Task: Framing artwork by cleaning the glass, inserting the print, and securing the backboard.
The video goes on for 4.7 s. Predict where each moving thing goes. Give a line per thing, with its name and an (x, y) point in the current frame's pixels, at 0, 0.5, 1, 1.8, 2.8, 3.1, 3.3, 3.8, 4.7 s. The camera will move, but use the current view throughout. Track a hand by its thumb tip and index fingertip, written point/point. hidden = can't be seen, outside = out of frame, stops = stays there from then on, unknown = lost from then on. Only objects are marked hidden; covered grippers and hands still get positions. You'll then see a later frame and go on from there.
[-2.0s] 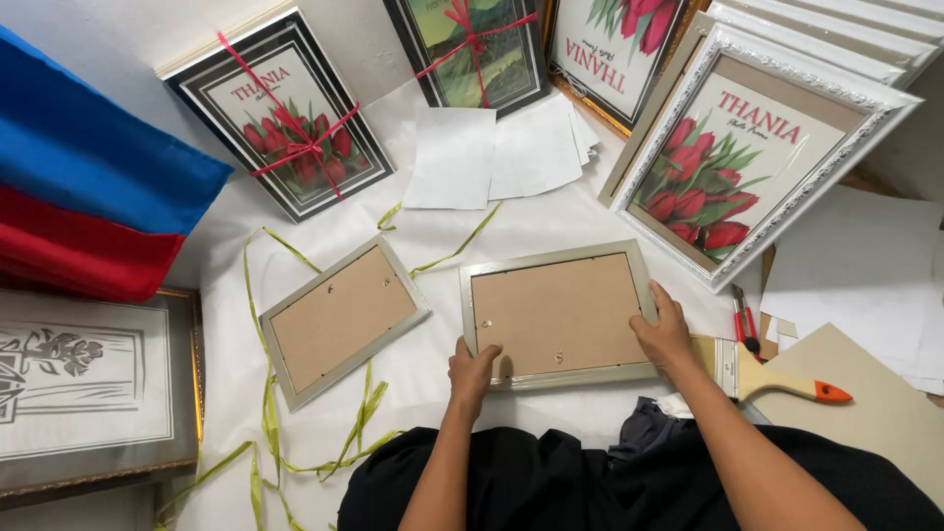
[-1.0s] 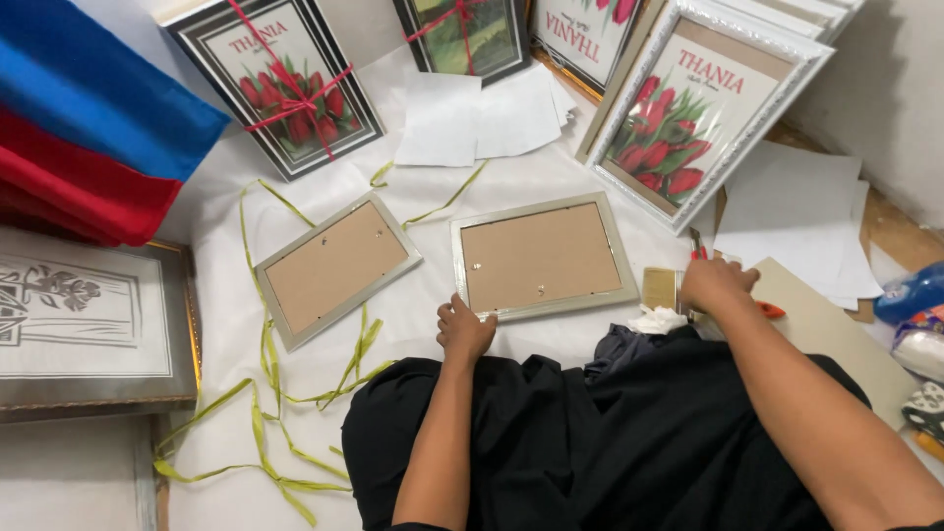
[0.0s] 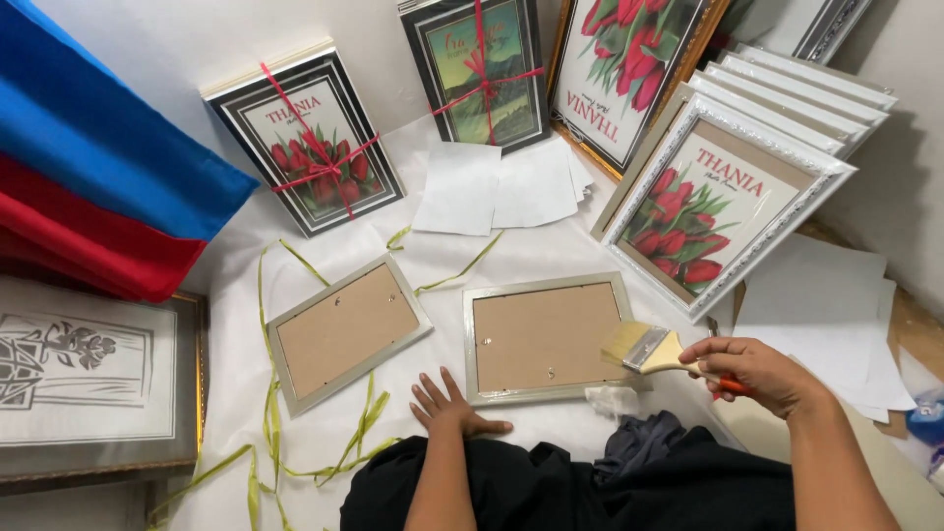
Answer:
paintbrush with orange-tipped handle: (664, 353) (572, 317) (580, 388) (585, 423) (569, 409) (578, 393) (573, 384) (543, 376) (584, 330)
left hand: (510, 428)/(441, 375) (505, 428)/(437, 374) (504, 428)/(439, 372) (507, 438)/(467, 394) (483, 438)/(445, 364) stops
right hand: (702, 368)/(683, 363) (592, 368)/(586, 360) (618, 420)/(606, 420) (621, 462)/(611, 436) (600, 449)/(597, 445) (606, 440)/(605, 432) (600, 428)/(597, 416) (556, 413)/(554, 388) (599, 343)/(593, 328)

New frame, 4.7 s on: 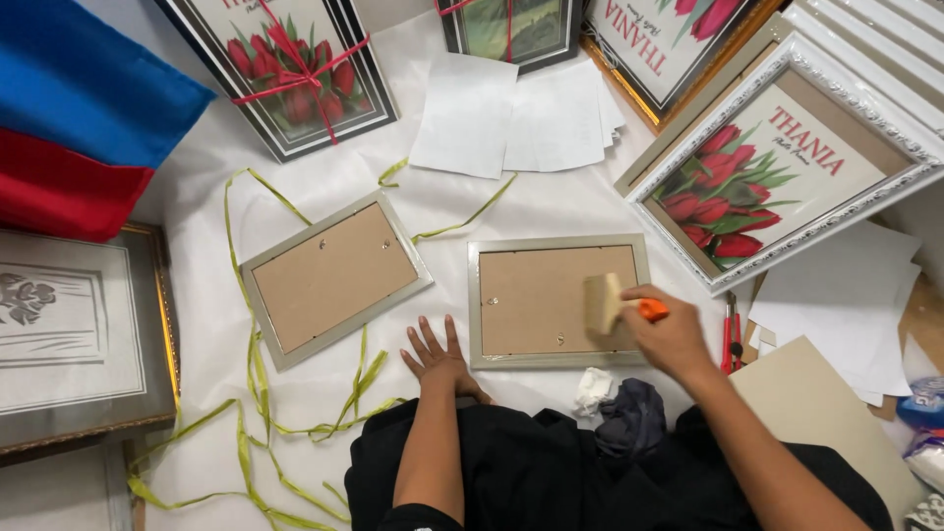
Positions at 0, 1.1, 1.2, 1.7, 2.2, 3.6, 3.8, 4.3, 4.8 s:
paintbrush with orange-tipped handle: (618, 305) (543, 296) (590, 289) (508, 269) (689, 256) (758, 323) stops
left hand: (489, 404)/(442, 319) (487, 401)/(442, 319) (489, 403)/(441, 320) (482, 402)/(441, 319) (489, 404)/(441, 320) (490, 401)/(438, 315) (490, 400)/(439, 314) (490, 400)/(439, 314) (481, 380)/(439, 315)
right hand: (629, 315)/(621, 297) (551, 301)/(543, 289) (599, 288)/(595, 280) (515, 276)/(508, 262) (699, 259)/(696, 245) (636, 293)/(648, 296) (639, 294)/(651, 296) (615, 364)/(615, 343) (611, 367)/(612, 349)

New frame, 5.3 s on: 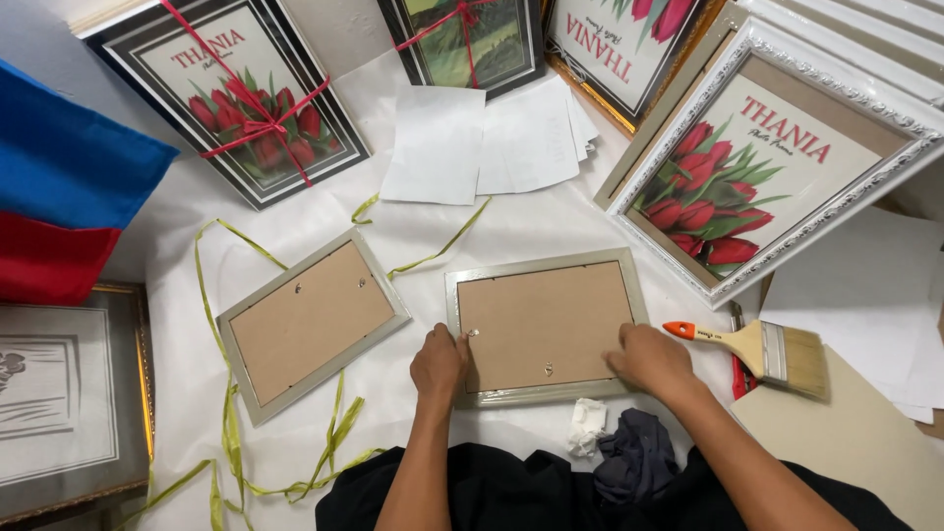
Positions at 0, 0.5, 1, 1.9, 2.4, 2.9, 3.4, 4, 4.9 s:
left hand: (460, 336)/(450, 344) (467, 350)/(443, 348) (498, 390)/(495, 385) (467, 346)/(456, 344) (471, 343)/(463, 344) (471, 340)/(465, 339) (469, 337)/(469, 339) (468, 335)/(468, 336) (470, 318)/(472, 322)
right hand: (612, 359)/(627, 352) (642, 329)/(655, 328) (635, 321)/(652, 327) (635, 324)/(651, 330) (630, 322)/(651, 326) (629, 325)/(652, 325) (626, 327)/(654, 325) (633, 326)/(653, 324) (638, 324)/(652, 324)

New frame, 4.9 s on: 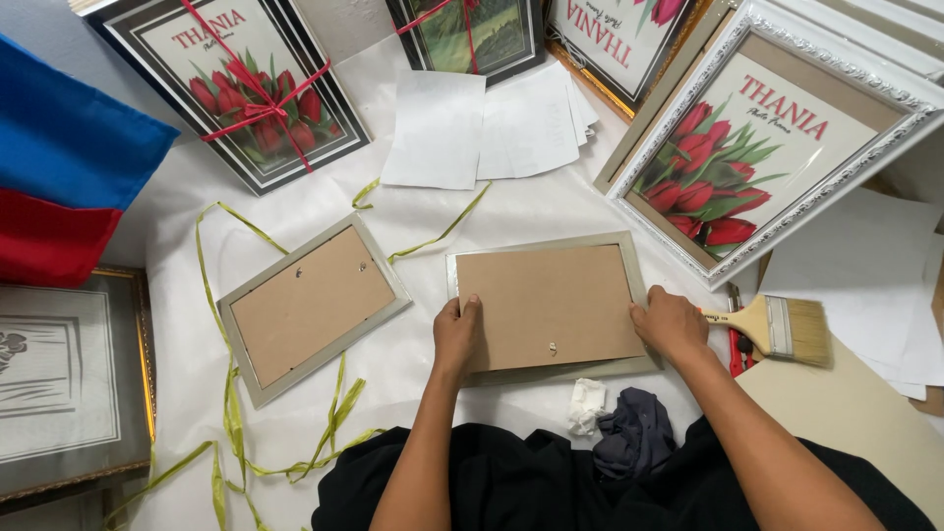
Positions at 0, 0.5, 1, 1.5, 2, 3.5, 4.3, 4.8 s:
brown backboard: (547, 307) (536, 278) (544, 230) (493, 220) (505, 176) (490, 191) stops
dark gray cloth: (634, 432) (634, 432) (634, 432) (634, 432) (634, 432) (634, 432) (626, 449) (607, 432)
crumpled white tissue: (587, 406) (587, 406) (587, 406) (587, 406) (587, 406) (587, 406) (571, 389) (586, 377)
left hand: (472, 300)/(473, 305) (438, 287)/(444, 290) (422, 296)/(463, 271) (460, 260)/(465, 262) (471, 198)/(475, 208) (501, 341)/(472, 319) (565, 403)/(555, 394) (592, 411)/(592, 403)
right hand: (638, 307)/(652, 307) (657, 253)/(630, 267) (655, 272)/(648, 245) (621, 277)/(623, 271) (615, 303)/(613, 287) (606, 324)/(624, 297) (624, 439)/(623, 420) (623, 409)/(603, 403)

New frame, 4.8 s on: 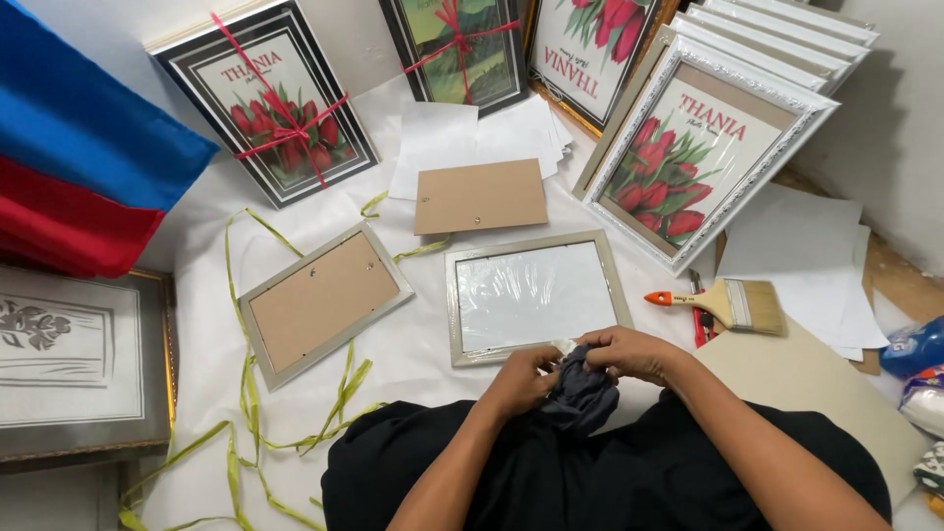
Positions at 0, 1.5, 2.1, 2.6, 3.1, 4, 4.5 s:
dark gray cloth: (580, 392) (687, 327) stops
crumpled white tissue: (562, 350) (700, 283) stops
clear plastic film: (534, 296) (534, 296) (534, 296) (526, 296) (531, 305) (536, 309) (559, 324)
left hand: (566, 373)/(566, 368) (472, 317)/(436, 318) (485, 315)/(438, 299) (493, 312)/(451, 295) (506, 322)/(481, 272) (518, 343)/(521, 319) (541, 334)/(552, 311)
right hand: (591, 366)/(574, 364) (593, 305)/(609, 281) (582, 311)/(582, 305) (568, 303)/(567, 285) (580, 299)/(577, 309) (585, 303)/(597, 324) (573, 324)/(597, 342)

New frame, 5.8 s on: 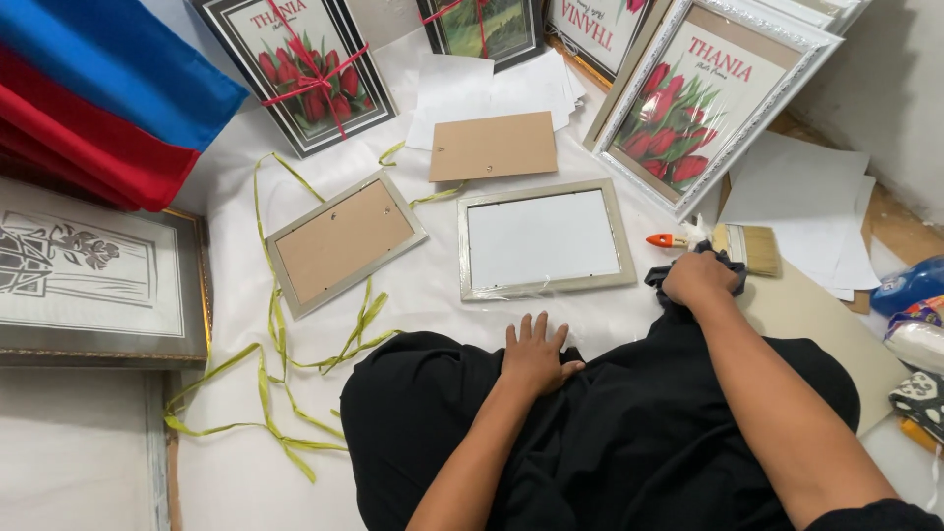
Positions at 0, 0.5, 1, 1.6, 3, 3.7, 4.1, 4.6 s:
paintbrush with orange-tipped handle: (721, 246) (721, 246) (721, 246) (721, 246) (704, 223) (705, 202) (616, 202) (520, 243)
clear plastic film: (543, 307) (560, 342) (614, 362) stops
left hand: (581, 363)/(563, 328) (590, 381)/(554, 371) (594, 390)/(552, 386) (598, 405)/(563, 389) (465, 286)/(431, 280) (469, 272)/(413, 273) (461, 259)/(416, 273) (461, 267)/(412, 271)
right hand: (678, 274)/(689, 272) (630, 282)/(621, 269) (587, 362)/(570, 327) (589, 357)/(592, 341) (683, 216)/(693, 217) (716, 180)/(717, 200) (624, 204)/(620, 195) (524, 236)/(525, 238)

